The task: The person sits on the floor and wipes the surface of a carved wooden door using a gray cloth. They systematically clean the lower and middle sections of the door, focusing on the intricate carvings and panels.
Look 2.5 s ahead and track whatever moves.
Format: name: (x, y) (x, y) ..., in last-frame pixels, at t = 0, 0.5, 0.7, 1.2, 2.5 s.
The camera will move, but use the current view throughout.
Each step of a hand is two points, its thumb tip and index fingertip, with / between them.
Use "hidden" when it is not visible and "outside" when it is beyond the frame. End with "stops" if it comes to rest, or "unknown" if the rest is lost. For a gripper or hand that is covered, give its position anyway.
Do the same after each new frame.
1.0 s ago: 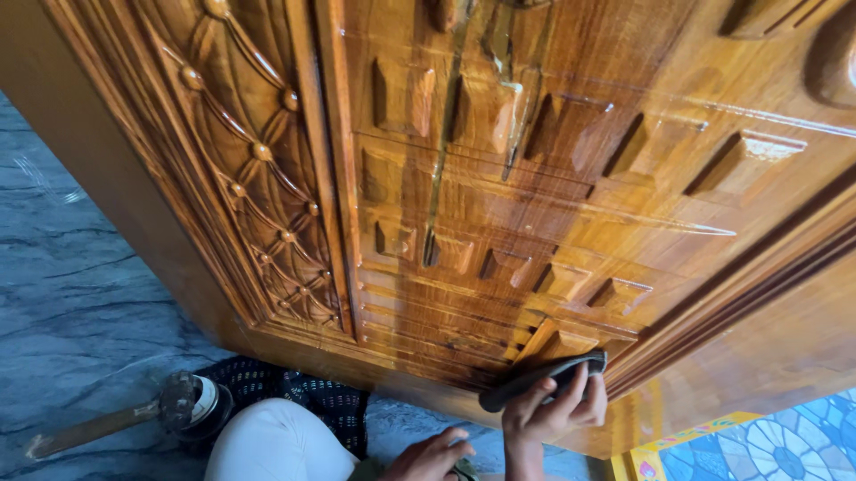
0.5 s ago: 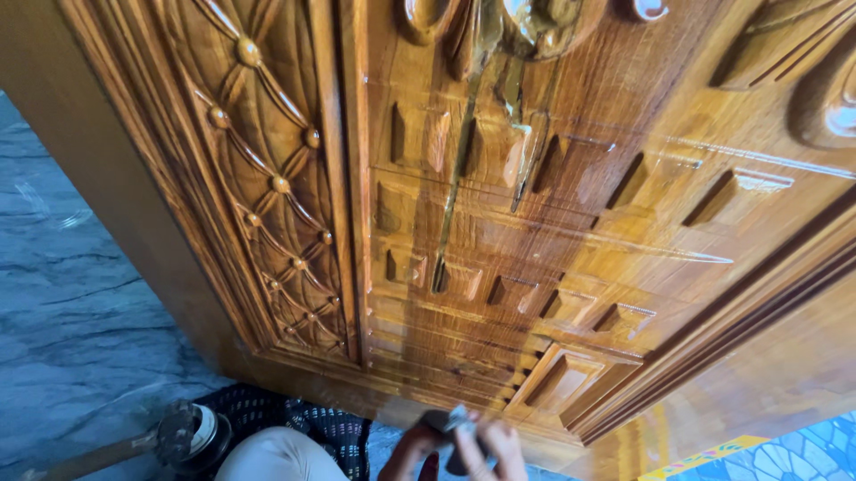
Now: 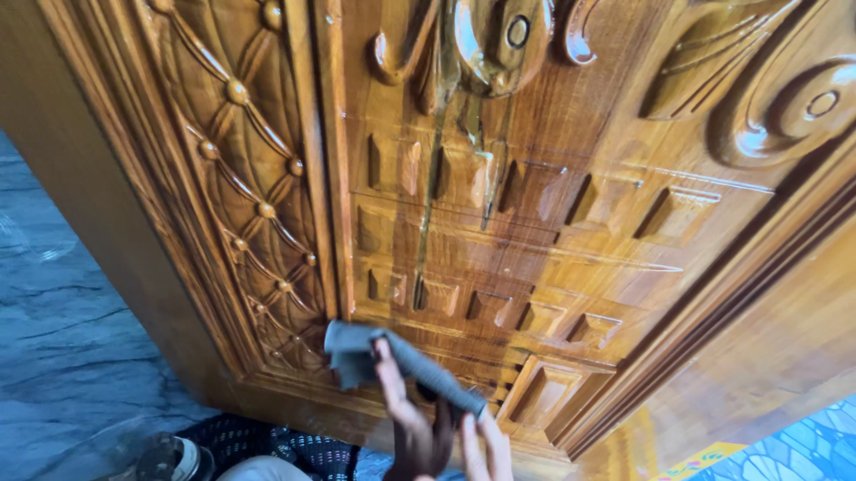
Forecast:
gray cloth: (399, 362) (462, 347) (559, 370) (366, 331) (453, 376)
left hand: (443, 378)/(399, 357) (504, 349)/(485, 339) (579, 396)/(575, 371) (413, 364)/(383, 330) (486, 410)/(468, 378)
right hand: (420, 466)/(464, 409) (544, 426)/(554, 405) (597, 450)/(582, 425) (590, 458)/(558, 418) (599, 465)/(571, 427)

